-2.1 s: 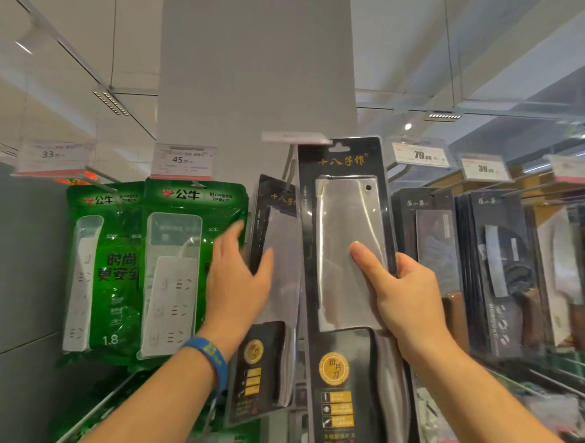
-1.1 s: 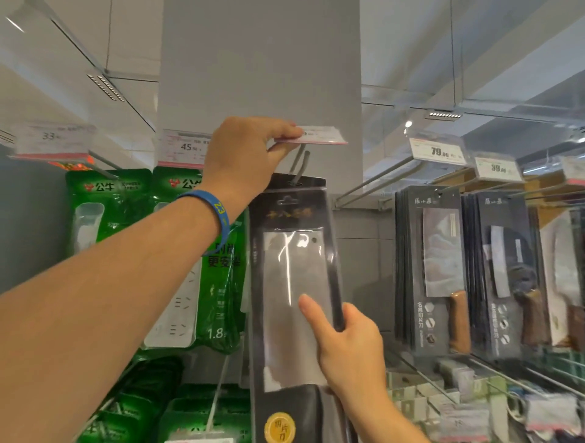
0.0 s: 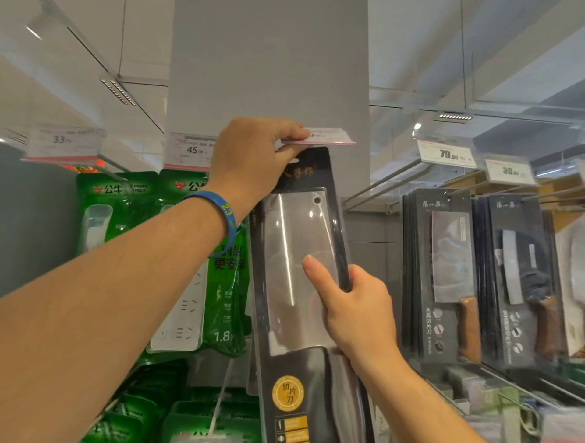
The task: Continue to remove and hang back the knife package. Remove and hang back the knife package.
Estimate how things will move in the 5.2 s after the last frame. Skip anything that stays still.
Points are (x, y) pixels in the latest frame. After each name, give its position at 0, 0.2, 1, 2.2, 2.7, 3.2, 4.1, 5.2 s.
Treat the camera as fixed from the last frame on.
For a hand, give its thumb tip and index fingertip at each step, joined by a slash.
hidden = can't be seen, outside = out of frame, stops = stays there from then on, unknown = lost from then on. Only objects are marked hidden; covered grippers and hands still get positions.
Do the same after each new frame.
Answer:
black cleaver package: (306, 301) (303, 302) (308, 314) (294, 313) (296, 294) hidden hidden hidden
left hand: (301, 137)/(304, 121) (303, 134)/(304, 121) (306, 140)/(305, 123) (305, 194)/(304, 149) outside unknown
right hand: (309, 261)/(333, 300) (309, 262)/(339, 301) (317, 257)/(333, 277) (326, 284)/(342, 316) outside unknown

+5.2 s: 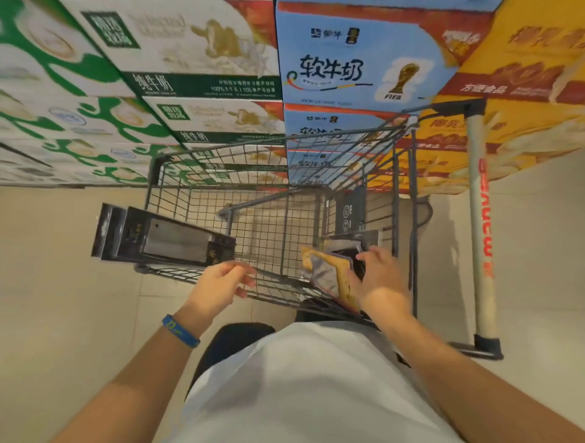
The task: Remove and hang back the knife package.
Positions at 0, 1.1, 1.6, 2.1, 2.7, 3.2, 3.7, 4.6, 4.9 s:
yellow cleaver package: (331, 277) (278, 237) (240, 160) (152, 117) (329, 235) outside hidden hidden hidden
black cleaver package: (343, 248) (282, 208) (219, 247) (65, 9) (196, 147) outside outside hidden hidden
left hand: (243, 266)/(255, 272) (272, 257)/(286, 183) (245, 165)/(242, 145) (65, 56)/(150, 85) (176, 123)/(205, 126) outside unknown
right hand: (346, 264)/(357, 259) (295, 233)/(318, 243) (246, 114)/(374, 7) (135, 149)/(203, 88) (345, 237)/(357, 234) outside unknown

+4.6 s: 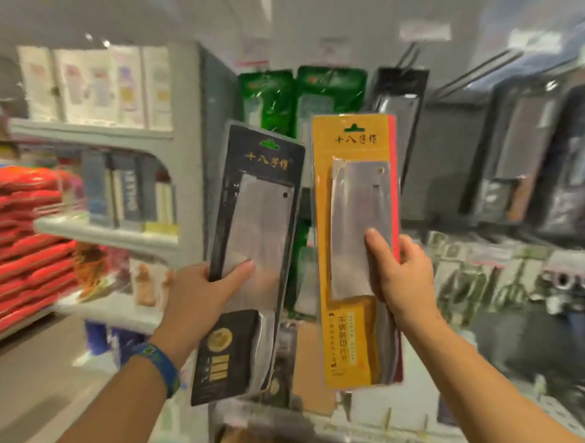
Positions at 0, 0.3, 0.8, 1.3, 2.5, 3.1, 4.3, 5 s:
yellow cleaver package: (358, 251) (424, 200) (461, 151) (478, 129) (463, 137) (464, 139) (454, 147) (456, 143)
black cleaver package: (249, 265) (319, 209) (370, 160) (384, 154) (377, 163) (386, 153) (381, 153) (374, 152)
left hand: (251, 264)/(241, 275) (324, 197)/(316, 203) (370, 133)/(357, 154) (387, 127)/(376, 145) (382, 136)/(366, 161) (387, 130)/(369, 157) (390, 125)/(376, 148) (378, 121)/(365, 148)
right hand: (374, 233)/(377, 257) (442, 171)/(455, 202) (469, 111)/(480, 145) (486, 87)/(491, 119) (478, 90)/(473, 117) (481, 92)/(475, 118) (472, 104)/(467, 127) (473, 98)/(465, 124)

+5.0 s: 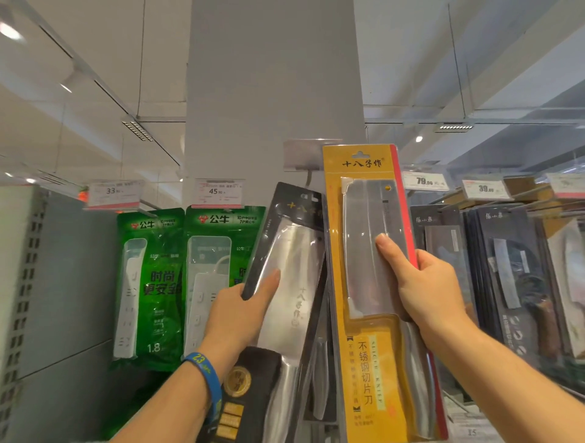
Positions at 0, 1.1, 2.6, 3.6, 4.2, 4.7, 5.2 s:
yellow cleaver package: (381, 294) (399, 306) (329, 321) (324, 323) (320, 319) (331, 318) (309, 323)
black cleaver package: (277, 315) (296, 326) (268, 324) stops
89 price tag holder: (306, 154) (306, 154) (315, 177) stops
left hand: (277, 272)/(271, 301) (287, 269)/(281, 298) (296, 182)/(296, 161) (295, 182)/(296, 166) stops
right hand: (383, 240)/(384, 266) (399, 250)/(400, 276) (333, 282)/(346, 311) (331, 292)/(351, 331) (325, 282)/(341, 319) (338, 282)/(349, 321) (311, 285)/(337, 321)

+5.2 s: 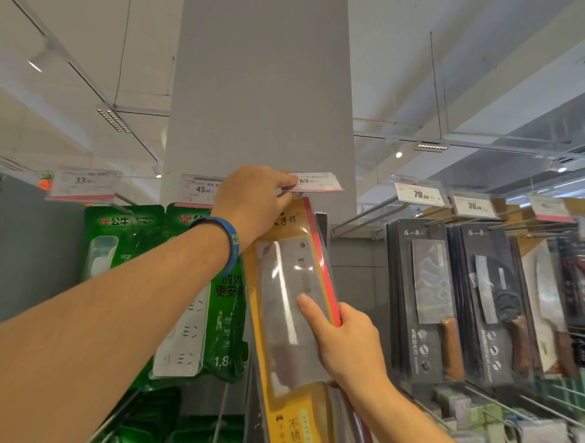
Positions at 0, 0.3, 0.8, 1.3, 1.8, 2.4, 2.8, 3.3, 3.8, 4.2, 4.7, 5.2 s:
yellow cleaver package: (300, 338) (305, 335) (302, 333) (317, 327) (314, 329) (328, 328) (327, 334) (315, 341) (306, 317) (313, 324) (304, 332) (297, 329)
left hand: (292, 185)/(296, 170) (292, 186)/(295, 169) (292, 185)/(295, 167) (295, 185)/(295, 168) (295, 186)/(295, 168) (296, 188)/(296, 169) (294, 188)/(294, 170) (294, 188)/(295, 169) (292, 186)/(296, 167) (294, 187)/(296, 165) (294, 214)/(293, 174) (282, 393)/(293, 382)
right hand: (304, 296)/(328, 336) (308, 295)/(330, 335) (303, 296)/(321, 331) (325, 291)/(330, 327) (320, 289)/(325, 325) (337, 290)/(349, 333) (342, 299)/(337, 343) (326, 301)/(349, 344) (316, 280)/(335, 321) (319, 284)/(330, 322) (312, 293)/(312, 318) (338, 379)/(352, 410)

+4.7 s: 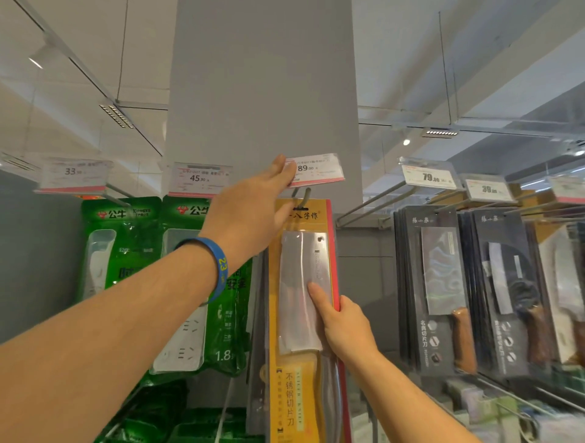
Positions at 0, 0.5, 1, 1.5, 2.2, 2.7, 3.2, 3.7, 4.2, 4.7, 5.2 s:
89 price tag holder: (314, 170) (308, 158) hidden hidden hidden hidden hidden hidden hidden hidden hidden
left hand: (293, 201)/(291, 158) (283, 390)/(294, 378) outside unknown
right hand: (315, 284)/(316, 310) (342, 374)/(358, 406) unknown

